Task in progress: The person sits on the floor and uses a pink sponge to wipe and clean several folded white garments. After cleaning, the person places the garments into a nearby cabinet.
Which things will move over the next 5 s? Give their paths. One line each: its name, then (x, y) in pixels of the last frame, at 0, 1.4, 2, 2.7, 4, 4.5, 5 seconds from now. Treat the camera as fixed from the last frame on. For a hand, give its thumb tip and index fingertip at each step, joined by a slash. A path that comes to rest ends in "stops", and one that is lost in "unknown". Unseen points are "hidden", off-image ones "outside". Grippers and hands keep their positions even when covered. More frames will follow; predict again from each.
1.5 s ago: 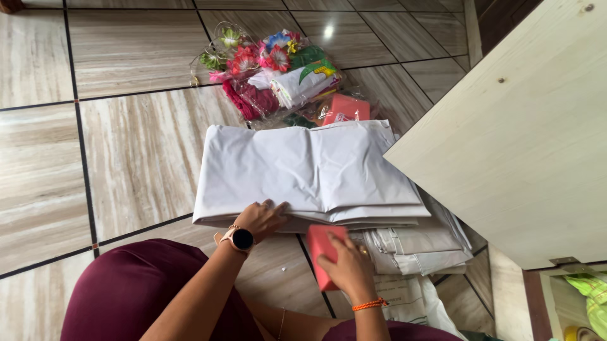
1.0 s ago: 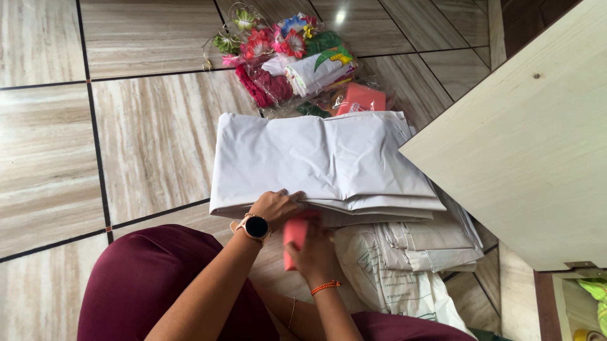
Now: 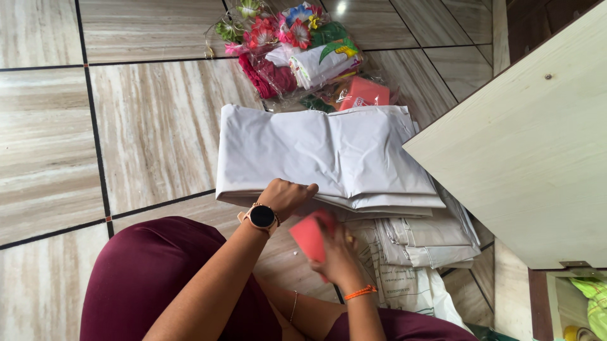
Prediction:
pink sponge: (313, 239) (227, 223) (234, 229) (324, 243) (331, 254) (327, 252) (345, 249)
folded white garment: (325, 158) (315, 165) (313, 164) (310, 161) (331, 170) (331, 163) (304, 162)
left hand: (299, 193)/(304, 190) (311, 195)/(311, 198) (310, 192)/(308, 197) (308, 192)/(308, 193) (241, 183)/(223, 174) (249, 159)/(226, 137) (238, 139)/(199, 86)
right hand: (311, 265)/(315, 215) (238, 253)/(223, 231) (237, 263)/(236, 227) (320, 241)/(341, 215) (317, 255)/(337, 230) (323, 247)/(336, 226) (341, 243)/(350, 221)

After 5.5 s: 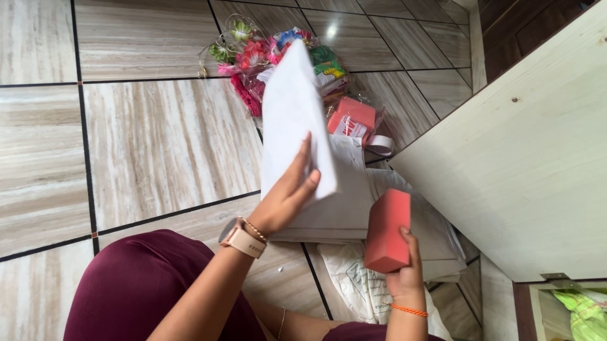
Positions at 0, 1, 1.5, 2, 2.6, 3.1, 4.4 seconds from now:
pink sponge: (388, 230) (390, 243) (352, 210) (253, 221) (278, 168) (352, 163) (212, 209)
folded white garment: (308, 161) (318, 181) (297, 183) (292, 181) (285, 183) (275, 179) (282, 186)
left hand: (317, 174)/(306, 135) (314, 232)/(310, 197) (262, 190)/(262, 159) (237, 160)/(236, 124) (243, 155)/(227, 121) (233, 155)/(227, 120) (237, 158)/(230, 126)
right hand: (408, 231)/(396, 221) (411, 234)/(403, 223) (349, 207)/(372, 195) (250, 203)/(258, 181) (261, 191)/(278, 169) (348, 156)/(363, 148) (219, 222)/(230, 195)

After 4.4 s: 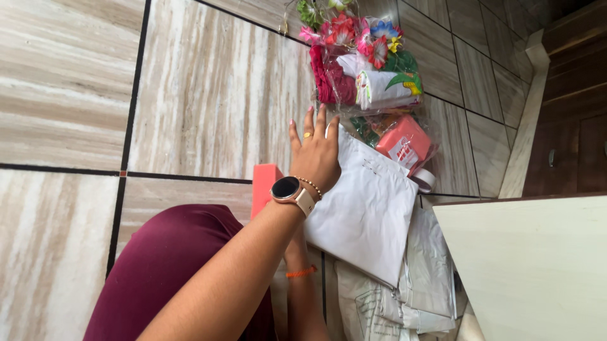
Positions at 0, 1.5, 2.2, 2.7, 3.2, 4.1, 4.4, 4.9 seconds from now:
pink sponge: (267, 191) (328, 193) (331, 227) (381, 205) (324, 156) (333, 148) (308, 221) (359, 311)
left hand: (323, 153)/(332, 116) (323, 159)/(330, 121) (321, 156)/(330, 120) (321, 157)/(330, 122) (330, 153)/(329, 122) (334, 149)/(335, 121) (317, 160)/(320, 125) (310, 216)/(285, 209)
right hand: (271, 210)/(288, 182) (308, 201)/(333, 182) (322, 227)/(351, 213) (382, 204)/(400, 194) (305, 173)/(325, 154) (314, 160)/(331, 139) (292, 242)/(308, 208) (354, 315)/(377, 285)

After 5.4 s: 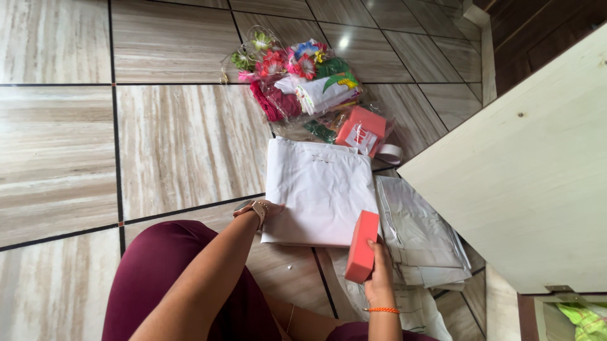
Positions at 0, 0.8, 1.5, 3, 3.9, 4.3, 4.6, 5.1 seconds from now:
pink sponge: (362, 246) (377, 242) (370, 235) (284, 202) (320, 141) (314, 184) (311, 177) (272, 224)
folded white garment: (319, 193) (326, 182) (309, 163) (333, 144) (349, 138) (343, 139) stops
left hand: (286, 207)/(267, 218) (301, 181)/(285, 191) (317, 169)/(291, 168) (378, 170)/(347, 168) (386, 182)/(352, 163) (386, 182)/(361, 179) (383, 182)/(358, 180) (375, 179)/(345, 159)
right hand: (372, 242)/(369, 234) (397, 244)/(385, 232) (391, 237)/(377, 223) (283, 225)/(280, 201) (313, 145)/(313, 129) (324, 182)/(330, 167) (305, 179)/(316, 161) (274, 244)/(274, 212)

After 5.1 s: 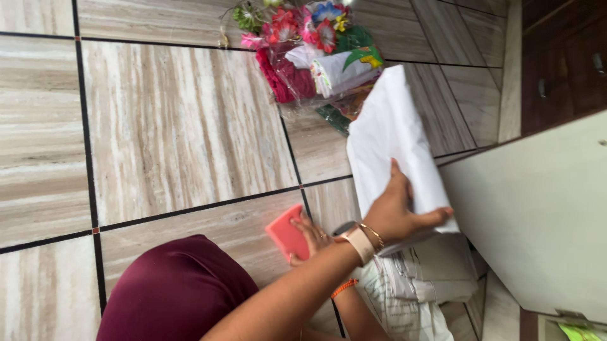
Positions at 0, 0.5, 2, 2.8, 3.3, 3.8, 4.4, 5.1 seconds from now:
pink sponge: (290, 234) (313, 289) hidden hidden hidden hidden hidden hidden
folded white garment: (396, 156) (381, 166) (426, 251) outside outside outside outside outside
left hand: (447, 217)/(395, 174) (393, 194)/(358, 175) (317, 237)/(308, 213) outside outside outside outside outside
right hand: (292, 257)/(295, 220) (374, 250)/(353, 253) (470, 305)/(447, 280) outside outside outside outside outside

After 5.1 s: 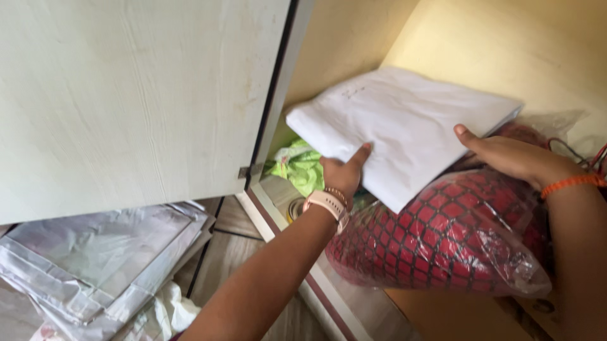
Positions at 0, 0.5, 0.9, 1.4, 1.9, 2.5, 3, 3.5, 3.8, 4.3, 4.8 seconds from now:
folded white garment: (400, 128) (402, 126) (394, 120) (402, 94) (400, 104) (371, 121) (367, 129) (369, 132) (364, 147) stops
left hand: (369, 147)/(337, 156) (351, 138)/(330, 146) (346, 128)/(317, 122) (359, 105)/(319, 79) (347, 131)/(309, 107) (333, 146)/(293, 116) (335, 155)/(296, 128) (322, 182)/(290, 143) (303, 234)/(286, 187) outside/(143, 310) outside
right hand: (461, 136)/(474, 161) (470, 125)/(469, 139) (460, 142)/(459, 150) (450, 138)/(465, 160) (439, 153)/(478, 155) (448, 144)/(453, 114) (409, 173)/(400, 161) (456, 117)/(447, 116) (482, 154)/(475, 147) (187, 294)/(190, 280) (101, 336)/(107, 296)

